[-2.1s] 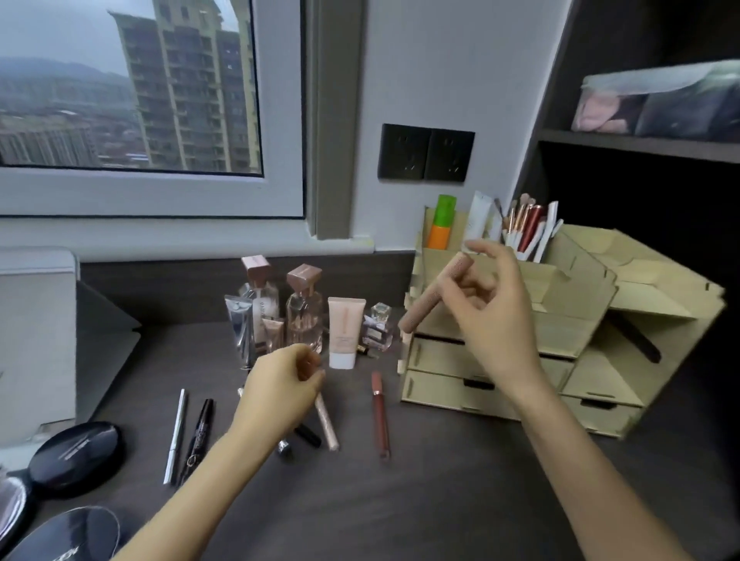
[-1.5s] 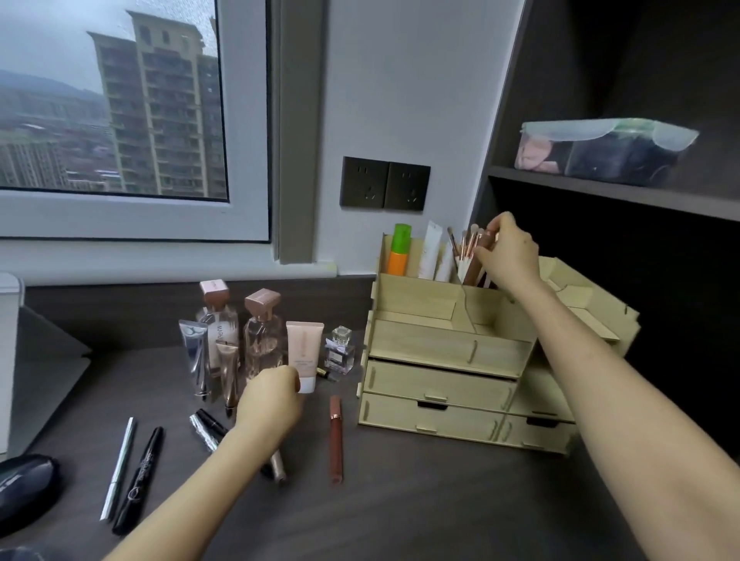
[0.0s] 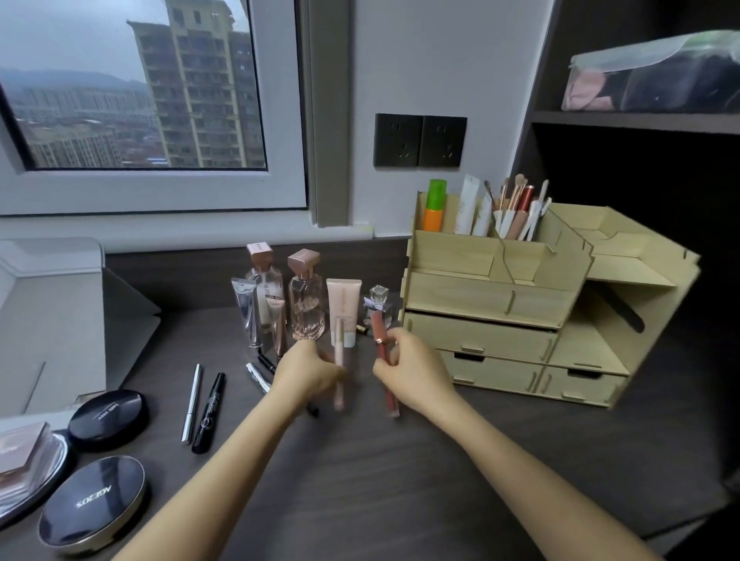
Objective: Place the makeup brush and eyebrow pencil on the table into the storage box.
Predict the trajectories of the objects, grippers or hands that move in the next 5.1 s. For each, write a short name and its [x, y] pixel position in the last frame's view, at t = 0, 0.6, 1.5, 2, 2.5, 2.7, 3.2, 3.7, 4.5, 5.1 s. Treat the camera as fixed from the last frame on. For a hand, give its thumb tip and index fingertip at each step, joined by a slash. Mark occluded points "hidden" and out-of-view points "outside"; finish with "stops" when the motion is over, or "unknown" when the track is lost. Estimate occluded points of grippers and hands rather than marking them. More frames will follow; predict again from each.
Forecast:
red lip gloss tube: [385, 363] [549, 188] [531, 215] hidden hidden hidden hidden hidden hidden hidden
pale pink concealer stick: [339, 364] [448, 191] [433, 208] [506, 173] [535, 213] [535, 218] hidden hidden [536, 225] [536, 225]
slim silver eyebrow pencil: [192, 403] [192, 403] [192, 403] [192, 403] [192, 403] [192, 403] [192, 403] [192, 403] [192, 403] [204, 376]
thick black eyeliner pen: [209, 412] [209, 412] [209, 412] [209, 412] [209, 412] [209, 412] [209, 412] [209, 412] [209, 412] [220, 392]
silver mascara tube: [259, 378] [259, 378] [259, 378] [259, 378] [259, 378] [259, 378] [259, 378] [259, 378] [259, 378] [228, 393]
left hand: [339, 369]/[335, 375] [447, 226]/[439, 223] [430, 239]/[426, 231] [482, 223]/[475, 209] [422, 230]/[428, 226] [422, 231]/[429, 226] [417, 233]/[426, 230] [384, 234]/[396, 230] [190, 407]/[195, 408] [201, 412]/[197, 409]
right hand: [380, 360]/[378, 342] [540, 179]/[548, 171] [528, 168]/[530, 170] [497, 171]/[505, 125] [523, 197]/[532, 178] [527, 199]/[531, 195] [518, 192]/[520, 195] [509, 169]/[510, 171] [305, 394]/[306, 388] [276, 392]/[288, 384]

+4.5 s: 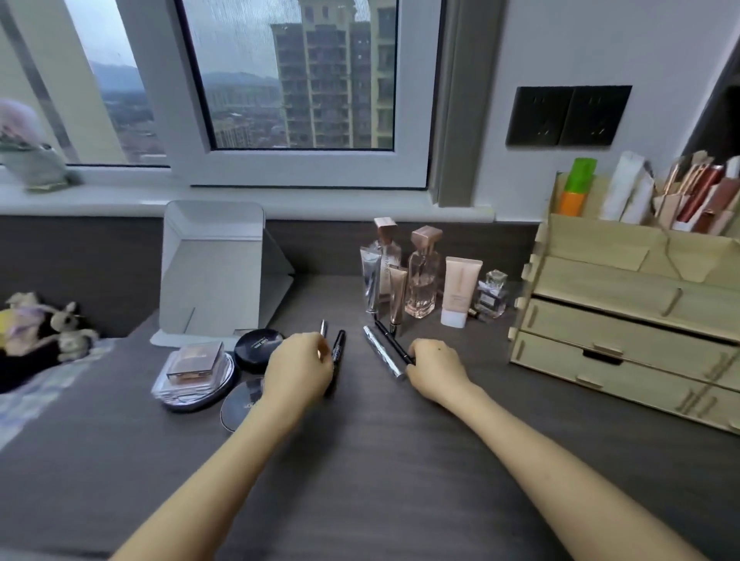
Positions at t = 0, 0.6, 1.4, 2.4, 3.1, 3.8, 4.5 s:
slim silver eyebrow pencil: [324, 331] [330, 330] [362, 350] [564, 218] [569, 224] [601, 212] [702, 182]
thick black eyeliner pen: [336, 356] [340, 346] [361, 340] [557, 212] [566, 210] [590, 205] [579, 218]
thin black eyebrow pencil: [393, 342] [381, 337] [507, 297] [705, 178] outside hidden hidden
silver mascara tube: [383, 352] [369, 344] [488, 330] [714, 206] [733, 203] hidden hidden
left hand: [321, 352]/[323, 354] [325, 360]/[323, 356] [365, 355]/[360, 362] [568, 224]/[571, 233] [571, 227]/[570, 230] [598, 220]/[609, 228] [595, 221]/[587, 229]
right hand: [414, 363]/[414, 358] [389, 356]/[398, 351] [524, 310]/[533, 338] [709, 180]/[710, 188] [713, 149]/outside [621, 152]/[608, 189] [706, 151]/[716, 134]

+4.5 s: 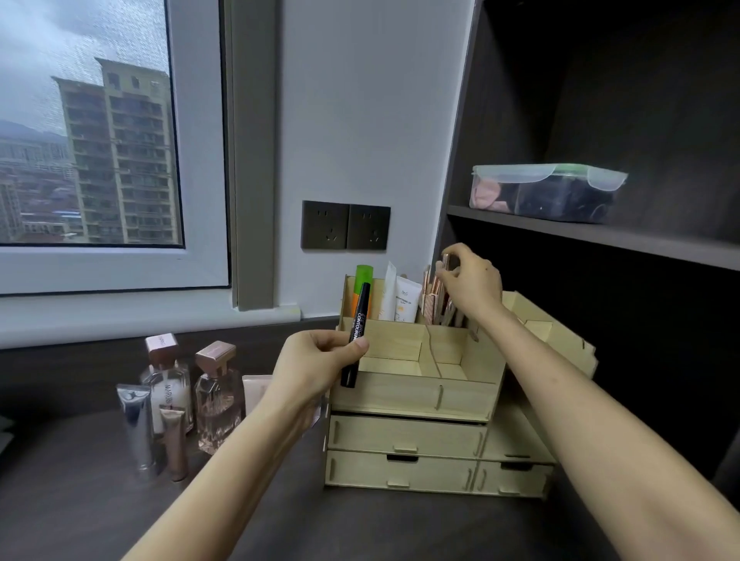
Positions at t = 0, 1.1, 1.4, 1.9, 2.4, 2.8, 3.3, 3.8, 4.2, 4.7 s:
thick black eyeliner pen: [356, 334] [438, 277] [437, 301] [433, 308] [433, 308] [433, 308] [433, 308] [433, 308] [433, 308] hidden
gold makeup brush with clear cap: hidden hidden [285, 431] [285, 431] [284, 432] [283, 433] [290, 496] [346, 405] [467, 270] [444, 297]
left hand: [369, 336]/[366, 342] [324, 313]/[319, 296] [276, 338]/[280, 316] [161, 405]/[173, 388] [129, 463]/[142, 448] [130, 474]/[139, 460] [156, 481]/[166, 469] [293, 398]/[305, 405] [307, 349]/[312, 335] [278, 373]/[288, 357]
right hand: [440, 265]/[443, 252] [437, 260]/[441, 242] [438, 284]/[443, 279] [295, 388]/[290, 397] [297, 439]/[295, 423] [300, 446]/[299, 436] [313, 521]/[319, 526] [384, 393]/[381, 416] [470, 252]/[472, 262] [440, 280]/[449, 274]

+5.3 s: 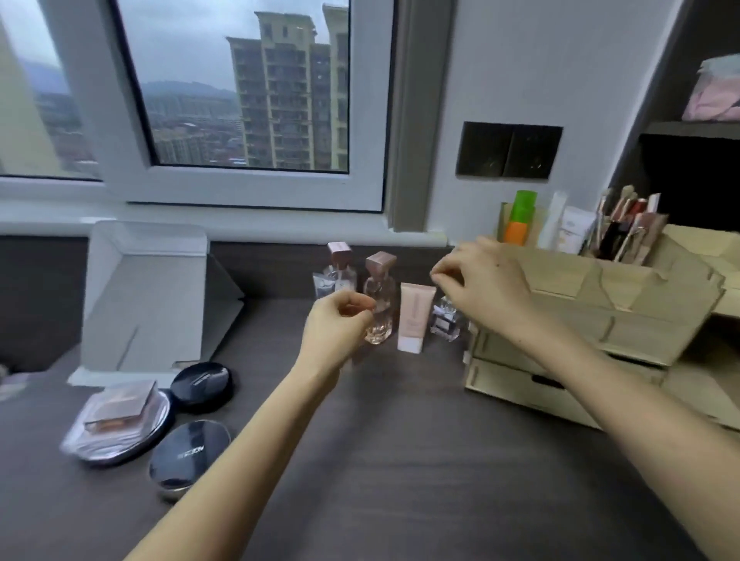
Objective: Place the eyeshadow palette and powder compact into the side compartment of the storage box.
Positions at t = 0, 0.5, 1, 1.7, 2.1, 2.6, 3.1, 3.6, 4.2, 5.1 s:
stack of eyeshadow palettes: [113, 416] [113, 416] [132, 401] [111, 422] [113, 426] [289, 380] [452, 413] [550, 350] outside outside
dark cushion compact with metallic rim: [190, 457] [190, 457] [215, 451] [241, 436] stops
left hand: [365, 319]/[379, 309] [120, 437]/[131, 422] [153, 404]/[106, 405] [124, 408]/[90, 410] [97, 432]/[76, 414] [283, 397]/[276, 371] [434, 422]/[429, 394] [538, 345]/[531, 360] [602, 296]/[624, 288] [561, 298]/[584, 292]
right hand: [435, 268]/[430, 273] [207, 463]/[222, 403] [204, 481]/[214, 411] [142, 415]/[141, 426] [122, 431]/[143, 421] [300, 406]/[300, 381] [446, 440]/[453, 415] [570, 351]/[593, 323] outside [728, 312]/[725, 275]

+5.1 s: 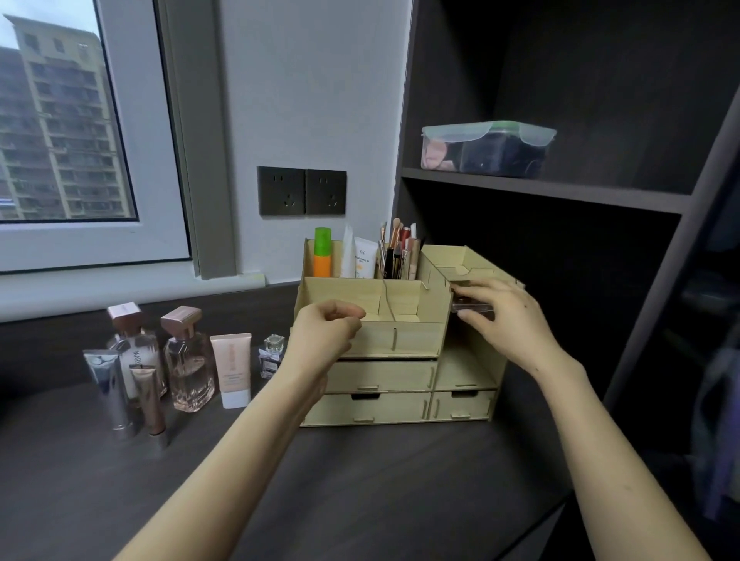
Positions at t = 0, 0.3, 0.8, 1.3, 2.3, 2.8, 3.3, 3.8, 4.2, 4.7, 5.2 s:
large silver-lidded compact: outside outside outside outside outside outside outside [275, 496] [477, 409] [465, 381] [461, 376]
dark cushion compact with metallic rim: outside outside outside outside [148, 532] [242, 508] [231, 534] [240, 548] outside stops
small black powder compact: outside outside outside outside outside [142, 521] [137, 526] stops
left hand: [351, 322]/[364, 314] [339, 319]/[352, 311] [299, 318]/[312, 312] outside/[19, 443] outside [167, 538]/[120, 480] outside [317, 508]/[275, 421] [400, 428]/[372, 365] [359, 423]/[346, 378] [316, 425]/[320, 392]
right hand: [461, 307]/[456, 281] [460, 300]/[454, 281] [463, 278]/[455, 256] [181, 475]/[180, 449] outside/[148, 480] [226, 542]/[244, 459] [209, 550]/[239, 456] [319, 453]/[312, 486] [493, 419]/[489, 428] [475, 380]/[477, 390] [470, 377]/[462, 402]

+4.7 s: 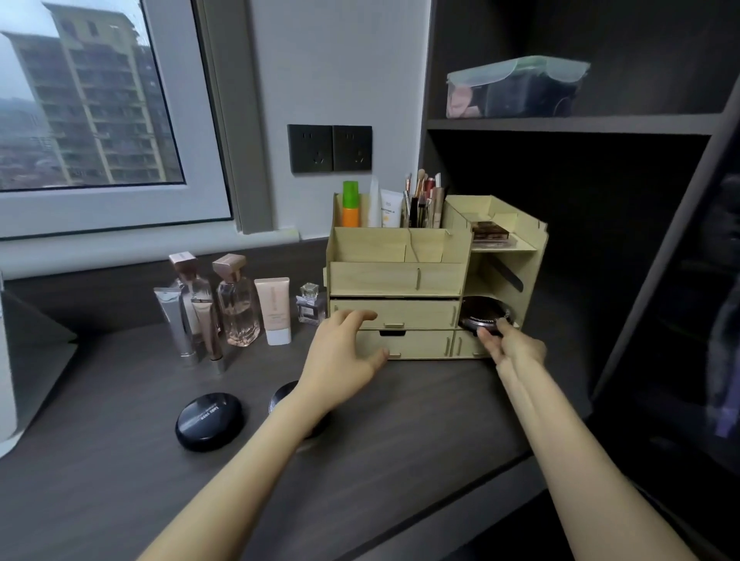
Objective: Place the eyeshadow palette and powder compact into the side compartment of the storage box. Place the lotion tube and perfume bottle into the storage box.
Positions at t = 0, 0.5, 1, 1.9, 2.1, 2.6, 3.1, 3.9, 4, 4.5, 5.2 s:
dark cushion compact with metallic rim: [294, 405] [294, 405] [286, 413] [484, 297] stops
small black powder compact: [209, 421] [209, 421] [220, 413] [364, 360] [370, 356] [421, 343] [500, 290] [482, 278] stops
left hand: [385, 346]/[374, 310] [348, 349]/[351, 323] [246, 432]/[219, 387] [386, 379]/[366, 342] [391, 373]/[371, 336] [442, 372]/[417, 320] [397, 318]/[397, 306] [353, 314]/[355, 307] [335, 315]/[339, 309] [208, 323]/[189, 311] [231, 339]/[221, 337]
right hand: [495, 318]/[497, 326] [491, 315]/[482, 337] [280, 436]/[297, 374] [466, 308]/[493, 286] [469, 302]/[490, 283] [441, 334]/[434, 340] [517, 288]/[515, 298] [496, 263]/[495, 283] [465, 258]/[465, 280] [277, 317]/[284, 297] [275, 327]/[285, 327]

